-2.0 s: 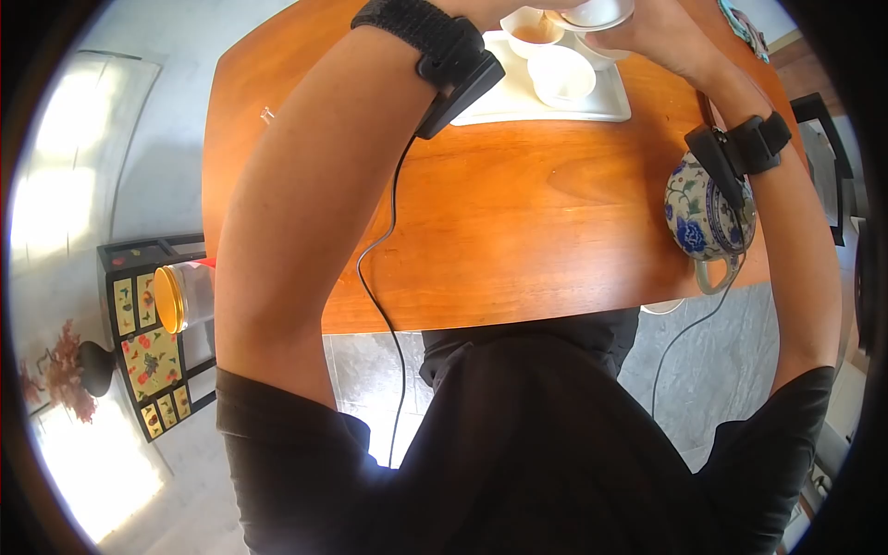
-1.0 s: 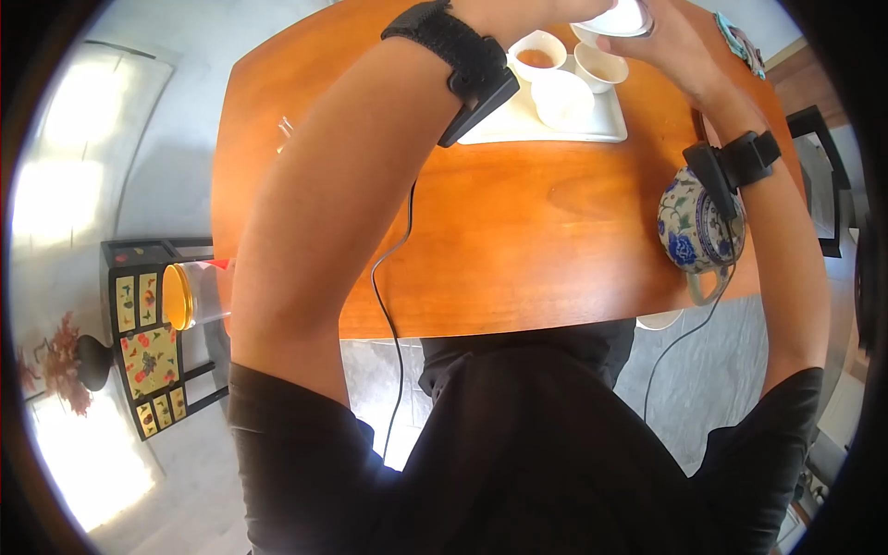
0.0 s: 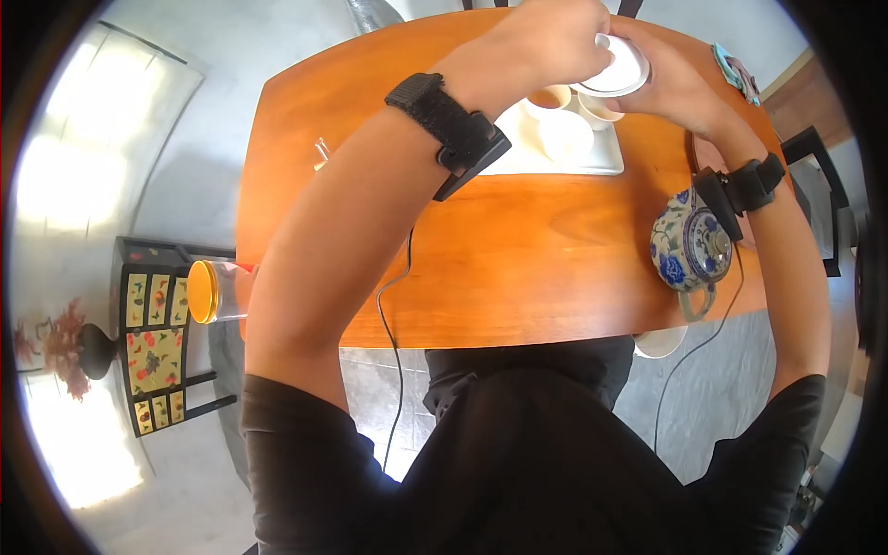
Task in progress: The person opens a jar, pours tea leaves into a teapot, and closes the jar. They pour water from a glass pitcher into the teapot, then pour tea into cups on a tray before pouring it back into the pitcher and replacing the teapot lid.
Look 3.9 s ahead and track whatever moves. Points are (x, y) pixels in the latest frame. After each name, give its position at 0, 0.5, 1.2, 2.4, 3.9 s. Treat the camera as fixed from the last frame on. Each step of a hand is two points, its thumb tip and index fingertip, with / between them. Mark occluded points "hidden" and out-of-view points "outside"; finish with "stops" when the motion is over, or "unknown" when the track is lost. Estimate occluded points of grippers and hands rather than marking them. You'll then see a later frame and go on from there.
white lidded gaiwan: (610, 67) (610, 76) (607, 75) (622, 99) (609, 96)
left hand: (601, 48)/(598, 48) (604, 67)/(600, 53) (600, 64)/(596, 52) (618, 99)/(601, 73) unknown
right hand: (614, 101)/(596, 31) (613, 111)/(596, 47) (611, 108)/(591, 48) (635, 136)/(598, 63) (627, 128)/(581, 65)

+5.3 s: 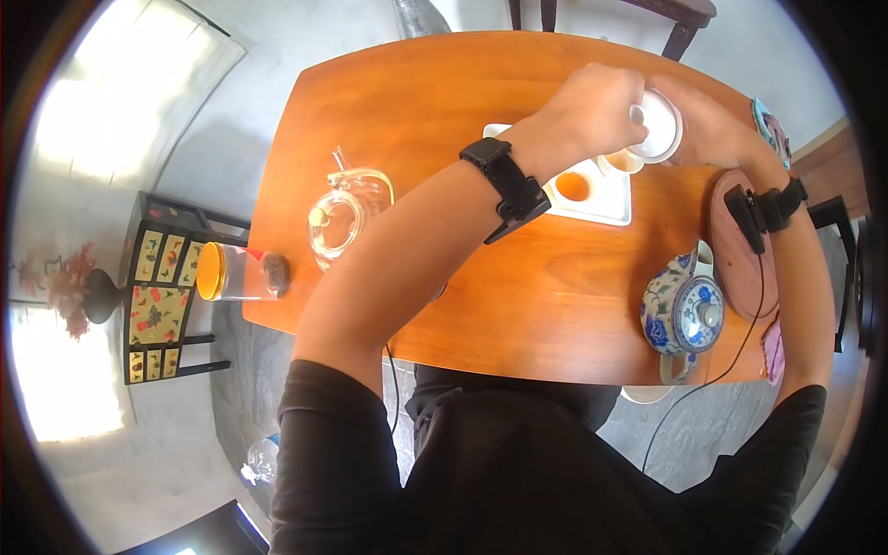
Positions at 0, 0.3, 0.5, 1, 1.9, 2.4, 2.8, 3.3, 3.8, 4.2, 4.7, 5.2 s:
white lidded gaiwan: (653, 126) (647, 132) (643, 131) (637, 132) (677, 101) (553, 307) (470, 226) (501, 234) (506, 232) (519, 168) (523, 158) (516, 158)
left hand: (646, 132)/(630, 105) (642, 135)/(624, 109) (638, 134)/(620, 109) (635, 133)/(619, 109) (675, 89)/(660, 64) (463, 377)/(441, 286) (413, 413)/(407, 403) (504, 284)/(489, 193) (499, 276)/(513, 187) (514, 212)/(512, 141) (526, 198)/(531, 137) (522, 195)/(509, 111)
right hand: (663, 161)/(633, 88) (656, 159)/(634, 101) (652, 157)/(633, 101) (659, 147)/(636, 96) (665, 138)/(660, 49) (514, 358)/(565, 223) (456, 251)/(505, 192) (476, 248)/(537, 194) (469, 269)/(548, 196) (513, 360)/(554, 305) (522, 406)/(543, 361) (572, 219)/(619, 191)

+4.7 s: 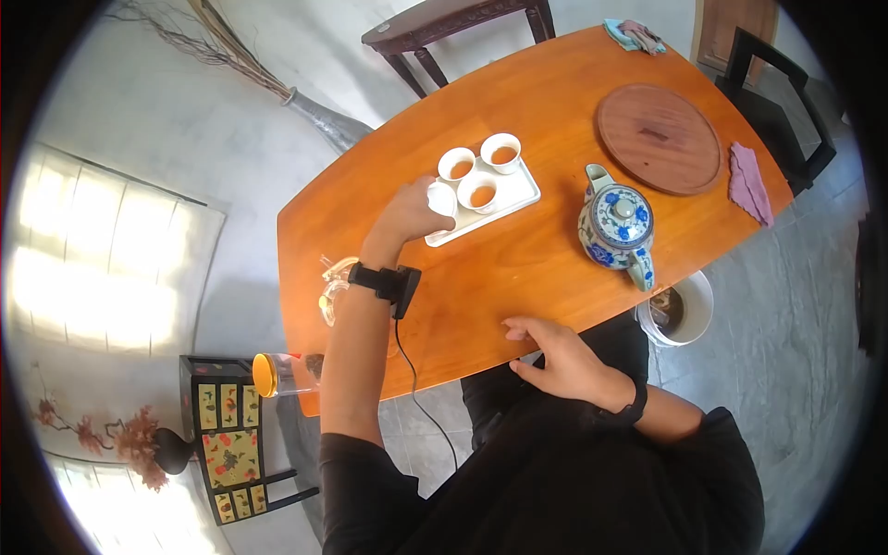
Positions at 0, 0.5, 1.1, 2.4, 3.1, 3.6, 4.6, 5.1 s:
white lidded gaiwan: (441, 200) (435, 203) (420, 216) stops
small white teacup: (479, 193) (479, 193) (473, 201) (307, 310) (474, 199) (469, 201) stops
small white teacup: (501, 153) (501, 153) (501, 153) (501, 153) (501, 153) (501, 153) (465, 126) (332, 287)
glass pitcher lid: hidden hidden (342, 302) (346, 346) (349, 351) (351, 350) (344, 358) (354, 375)
left hand: (453, 224)/(441, 183) (450, 223)/(418, 175) (335, 311)/(325, 298) (322, 364)/(327, 356) (325, 363)/(330, 358) (329, 364)/(334, 358) (323, 369)/(327, 363) (330, 386)/(332, 380)
right hand: (518, 364)/(514, 321) (489, 219)/(507, 179) (466, 216)/(479, 185) (331, 296)/(304, 290) (478, 210)/(492, 179) (492, 208)/(501, 172) (478, 143)/(470, 107) (355, 297)/(333, 265)

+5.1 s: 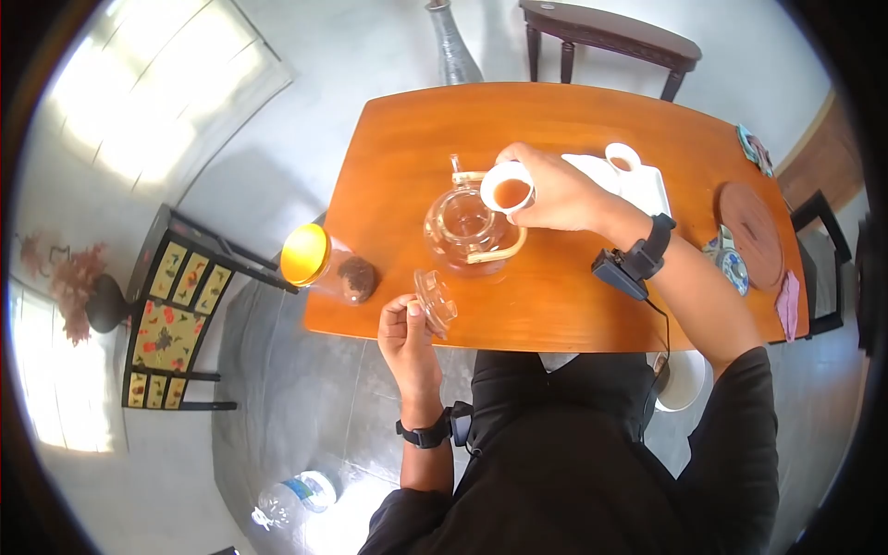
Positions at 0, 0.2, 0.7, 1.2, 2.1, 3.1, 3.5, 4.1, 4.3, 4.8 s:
small white teacup: (508, 189) (485, 189) (455, 183) (658, 127) (659, 176) stops
small white teacup: (622, 160) (622, 160) (622, 160) (622, 160) (622, 160) (625, 114) (491, 186) (544, 138) (561, 123) (625, 146)
glass pitcher lid: (433, 302) (430, 306) (444, 303) (451, 301) (445, 305) (431, 276) (407, 229) (409, 229) (409, 232) (547, 277)
left hand: (413, 303)/(418, 296) (408, 309)/(413, 302) (422, 302)/(423, 297) (439, 298)/(441, 293) (435, 302)/(436, 295) (414, 269)/(418, 264) (383, 234)/(398, 231) (382, 236)/(395, 235) (384, 238)/(398, 238) (542, 276)/(532, 258)
right hand: (520, 215)/(507, 168) (504, 208)/(483, 166) (473, 204)/(448, 190) (649, 140)/(651, 114) (665, 180)/(657, 140) (622, 128)/(621, 100) (502, 199)/(479, 158) (486, 198)/(457, 181) (564, 143)/(563, 100) (627, 157)/(624, 132)

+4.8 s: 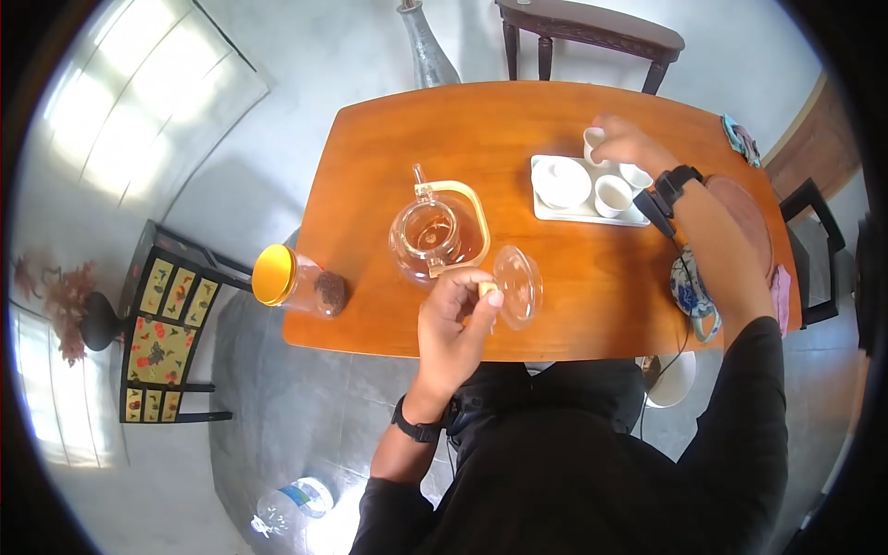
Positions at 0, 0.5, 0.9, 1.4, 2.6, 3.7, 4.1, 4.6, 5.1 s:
glass pitcher lid: (513, 287) (509, 290) (424, 226) stops
blue and white porcelain teapot lid: hidden hidden hidden hidden (720, 274) (684, 284) (610, 300) (628, 299) (633, 301)
clear tea jar: (308, 284) (308, 284) (308, 284) (308, 284) (308, 284) (299, 299) (363, 354) (524, 323) (545, 325)
gold jar lid: (273, 275) (273, 275) (273, 275) (273, 275) (273, 275) (260, 287) (318, 356) (538, 305) (569, 313)
left hand: (498, 292)/(489, 274) (492, 293)/(482, 273) (421, 217)/(407, 209) (436, 223)/(424, 211) (351, 348)/(322, 333) (319, 298)/(273, 285) (404, 383)/(332, 334) (566, 356)/(530, 285) (588, 355)/(559, 288)
right hand: (601, 156)/(597, 129) (600, 175)/(591, 146) (602, 164)/(596, 133) (656, 281)/(649, 235) (723, 328)/(732, 324) (695, 273)/(704, 269) (616, 290)/(625, 292) (636, 295)/(648, 283) (560, 351)/(557, 305)

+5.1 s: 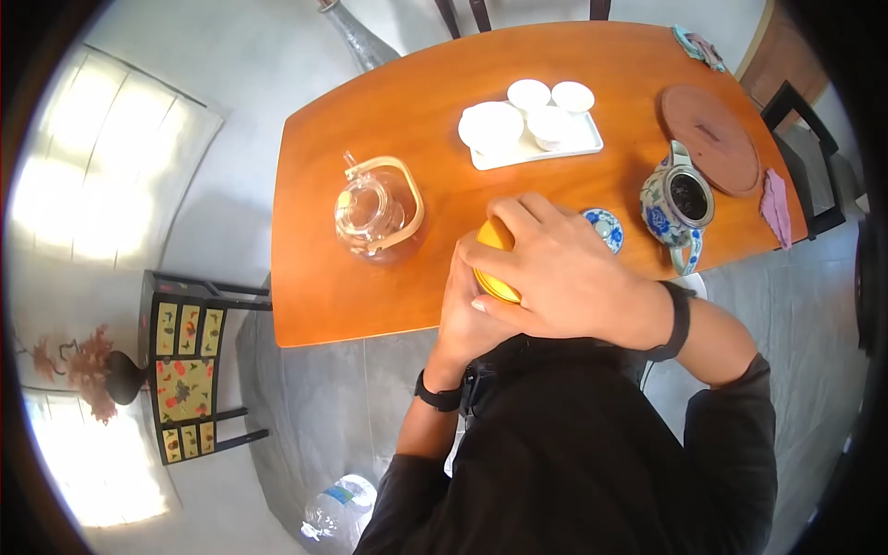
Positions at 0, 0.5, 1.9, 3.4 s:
clear tea jar: (497, 277) hidden (621, 241) (699, 160)
gold jar lid: (499, 259) (499, 480) (507, 253) (507, 253)
left hand: (541, 301)/(495, 235) (511, 426)/(547, 360) (620, 280)/(654, 205) (690, 201)/(724, 129)
right hand: (491, 302)/(474, 253) (514, 498)/(502, 477) (610, 272)/(608, 266) (665, 191)/(658, 177)

